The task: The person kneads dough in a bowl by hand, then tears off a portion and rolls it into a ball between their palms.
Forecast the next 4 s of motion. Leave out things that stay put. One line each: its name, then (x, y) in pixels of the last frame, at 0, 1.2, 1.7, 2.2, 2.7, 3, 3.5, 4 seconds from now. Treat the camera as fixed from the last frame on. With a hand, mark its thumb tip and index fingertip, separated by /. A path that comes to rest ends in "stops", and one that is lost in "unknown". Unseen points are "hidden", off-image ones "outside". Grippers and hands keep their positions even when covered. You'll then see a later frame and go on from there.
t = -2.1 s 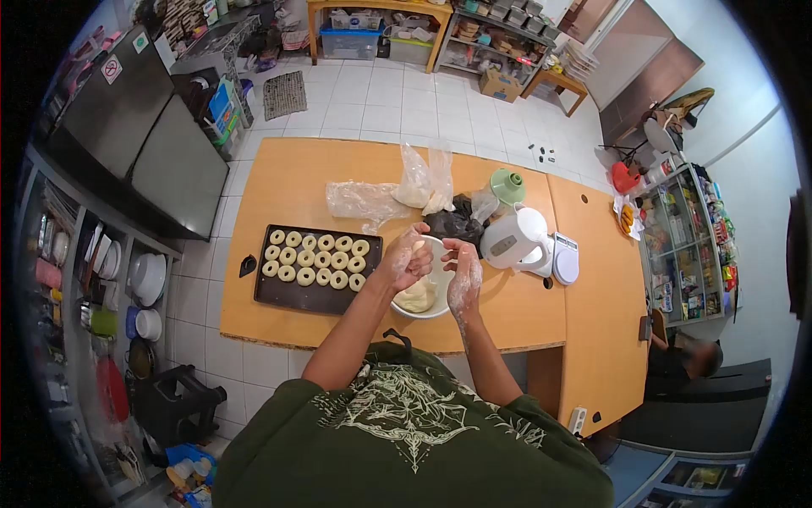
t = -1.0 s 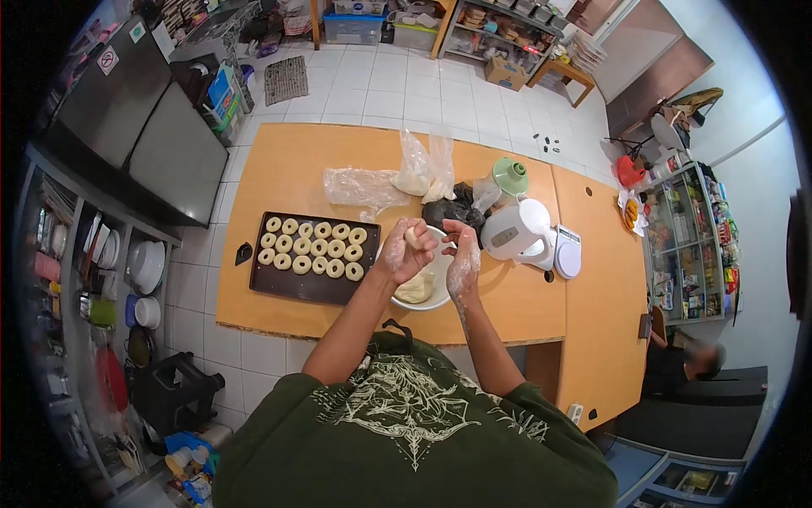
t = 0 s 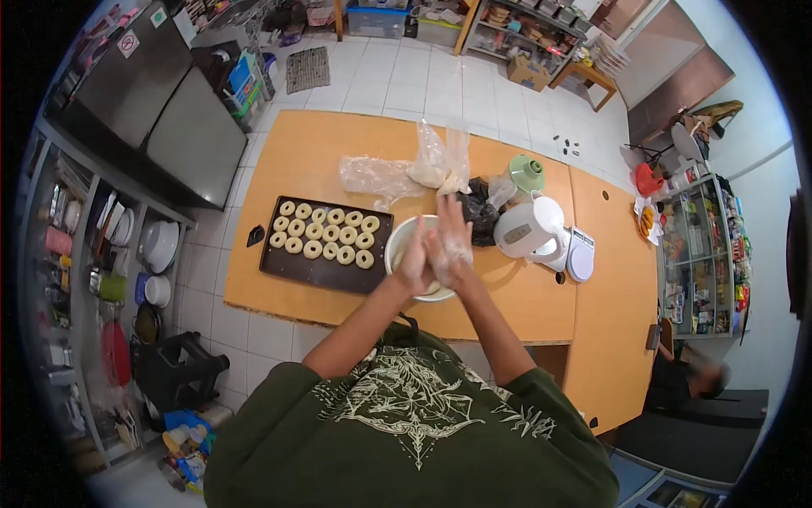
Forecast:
left hand: (415, 213)/(448, 208) (398, 222)/(461, 238) (420, 232)/(487, 257) (396, 212)/(459, 222) (407, 227)/(475, 244) (399, 239)/(474, 248) (394, 219)/(468, 244) (404, 234)/(456, 257)
right hand: (416, 240)/(426, 211) (407, 281)/(424, 241) (393, 276)/(421, 229) (413, 268)/(431, 224) (387, 283)/(401, 234) (404, 280)/(422, 232) (395, 294)/(411, 245) (415, 267)/(432, 226)

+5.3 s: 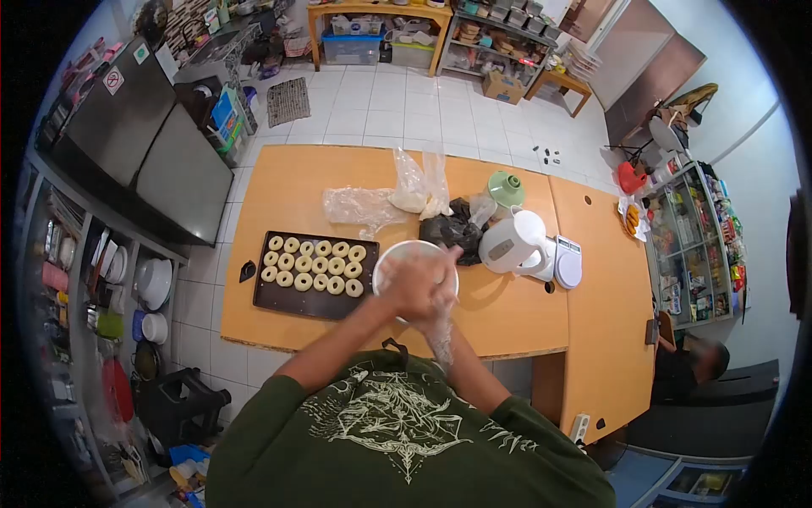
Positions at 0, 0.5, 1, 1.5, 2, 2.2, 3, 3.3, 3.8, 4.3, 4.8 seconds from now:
left hand: (453, 300)/(456, 264) (444, 314)/(442, 269) (452, 319)/(447, 259) (478, 329)/(466, 278) (430, 301)/(423, 268) (396, 264)/(412, 256) (395, 272)/(451, 286) (396, 276)/(444, 289) (364, 263)/(431, 273) (367, 259)/(420, 273) (386, 277)/(443, 294)
right hand: (455, 257)/(410, 245) (466, 247)/(406, 246) (443, 260)/(396, 259) (465, 273)/(419, 253) (443, 267)/(427, 247) (387, 306)/(399, 261) (388, 295)/(401, 264) (397, 295)/(407, 264) (369, 319)/(374, 286) (376, 314)/(373, 286) (389, 307)/(392, 274)

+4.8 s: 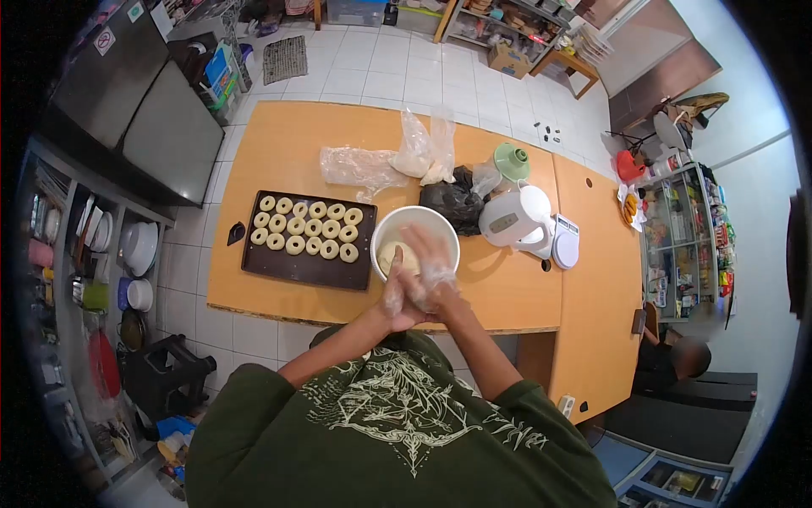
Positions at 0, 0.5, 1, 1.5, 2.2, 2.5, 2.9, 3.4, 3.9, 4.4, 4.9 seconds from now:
left hand: (391, 245)/(450, 267) (395, 242)/(454, 260) (370, 235)/(433, 249) (397, 246)/(449, 263) (400, 240)/(455, 258) (402, 242)/(457, 256) (405, 236)/(453, 247) (371, 227)/(439, 232) (375, 228)/(440, 236) (396, 229)/(456, 253) (386, 216)/(440, 234)
right hand: (392, 277)/(397, 241) (379, 286)/(386, 250) (390, 293)/(393, 259) (401, 279)/(405, 247) (398, 274)/(408, 252) (390, 281)/(394, 255) (422, 258)/(421, 232) (377, 299)/(377, 261) (415, 264)/(421, 235) (396, 266)/(406, 241) (408, 273)/(417, 242)

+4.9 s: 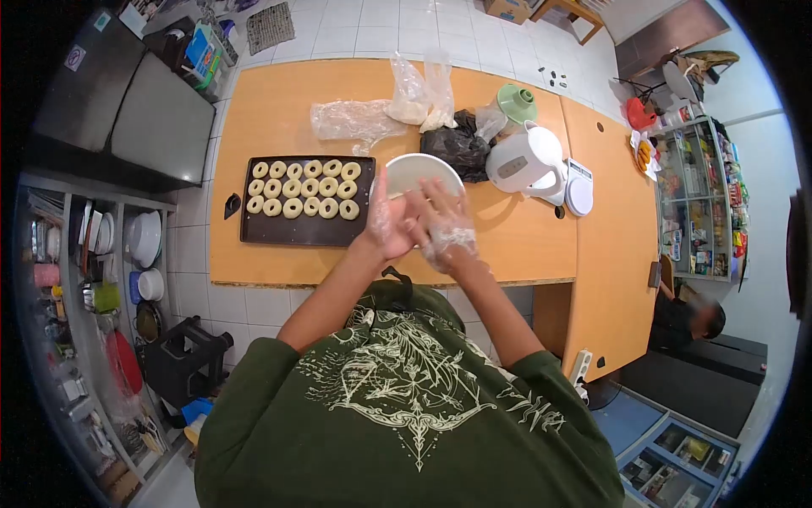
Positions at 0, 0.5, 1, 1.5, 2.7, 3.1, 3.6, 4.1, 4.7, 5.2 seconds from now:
left hand: (378, 165)/(441, 181) (387, 189)/(467, 206) (373, 179)/(445, 181) (379, 176)/(440, 177) (380, 184)/(437, 200) (378, 182)/(437, 197) (369, 170)/(434, 183) (378, 184)/(443, 194) (397, 185)/(445, 191) (357, 165)/(424, 171)
right hand: (408, 226)/(415, 191) (397, 222)/(408, 185) (392, 239)/(398, 201) (403, 232)/(408, 194) (403, 208)/(414, 177) (395, 215)/(411, 175) (393, 231)/(399, 194) (414, 219)/(421, 182) (401, 217)/(406, 185) (395, 232)/(388, 202)

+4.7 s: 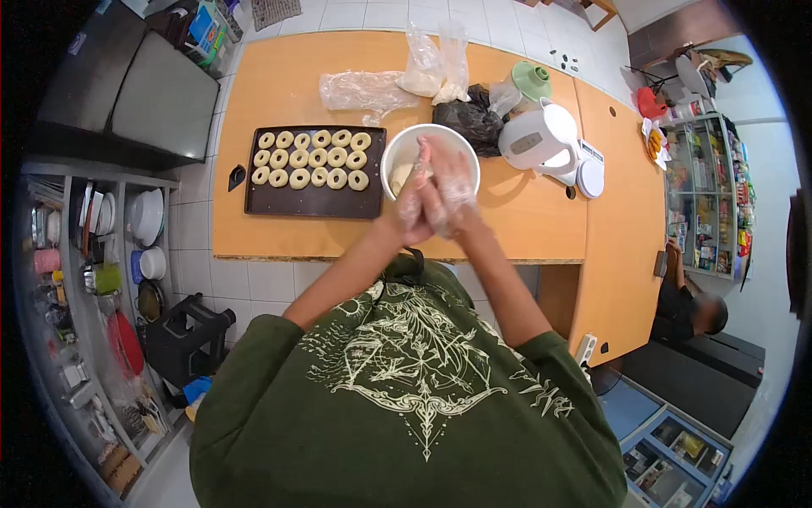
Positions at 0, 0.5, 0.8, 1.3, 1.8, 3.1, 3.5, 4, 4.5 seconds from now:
left hand: (413, 151)/(462, 160) (372, 129)/(442, 138) (375, 124)/(449, 138) (397, 155)/(462, 171) (383, 127)/(465, 140) (403, 166)/(484, 173) (377, 137)/(454, 146) (413, 154)/(469, 169) (403, 147)/(466, 154)
right hand: (416, 184)/(422, 151) (410, 200)/(404, 168) (410, 196)/(413, 158) (414, 185)/(423, 143) (387, 210)/(380, 172) (379, 204)/(386, 168) (381, 210)/(381, 170) (419, 190)/(424, 159) (425, 206)/(425, 174)

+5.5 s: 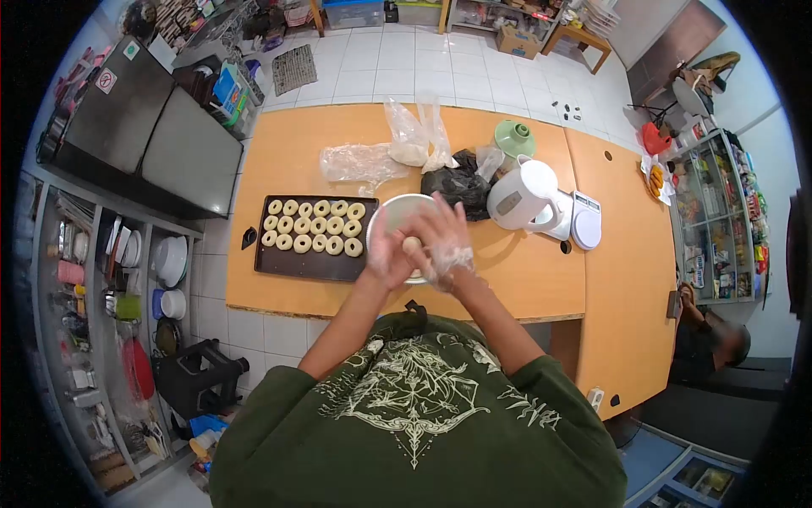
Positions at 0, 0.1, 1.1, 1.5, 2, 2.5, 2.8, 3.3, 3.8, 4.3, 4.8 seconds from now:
small dough ball: (412, 245) (412, 244) (409, 237) (408, 237) (406, 237) (405, 236) (416, 234) (410, 235) (403, 235) (397, 235) (399, 244)
left hand: (373, 209)/(430, 213) (394, 218)/(440, 222) (384, 196)/(442, 199) (452, 250)/(452, 212) (459, 279)/(454, 233) (413, 203)/(427, 191) (387, 197)/(435, 196) (399, 218)/(451, 221) (362, 208)/(426, 205) (360, 204)/(419, 196) (364, 204)/(424, 196)
right hand: (408, 247)/(413, 215) (403, 241)/(407, 212) (455, 227)/(448, 189) (446, 217)/(409, 209) (475, 209)/(430, 205) (444, 224)/(406, 219) (429, 226)/(430, 196) (391, 257)/(389, 231) (392, 269)/(391, 242) (403, 273)/(406, 237) (399, 278)/(401, 240)

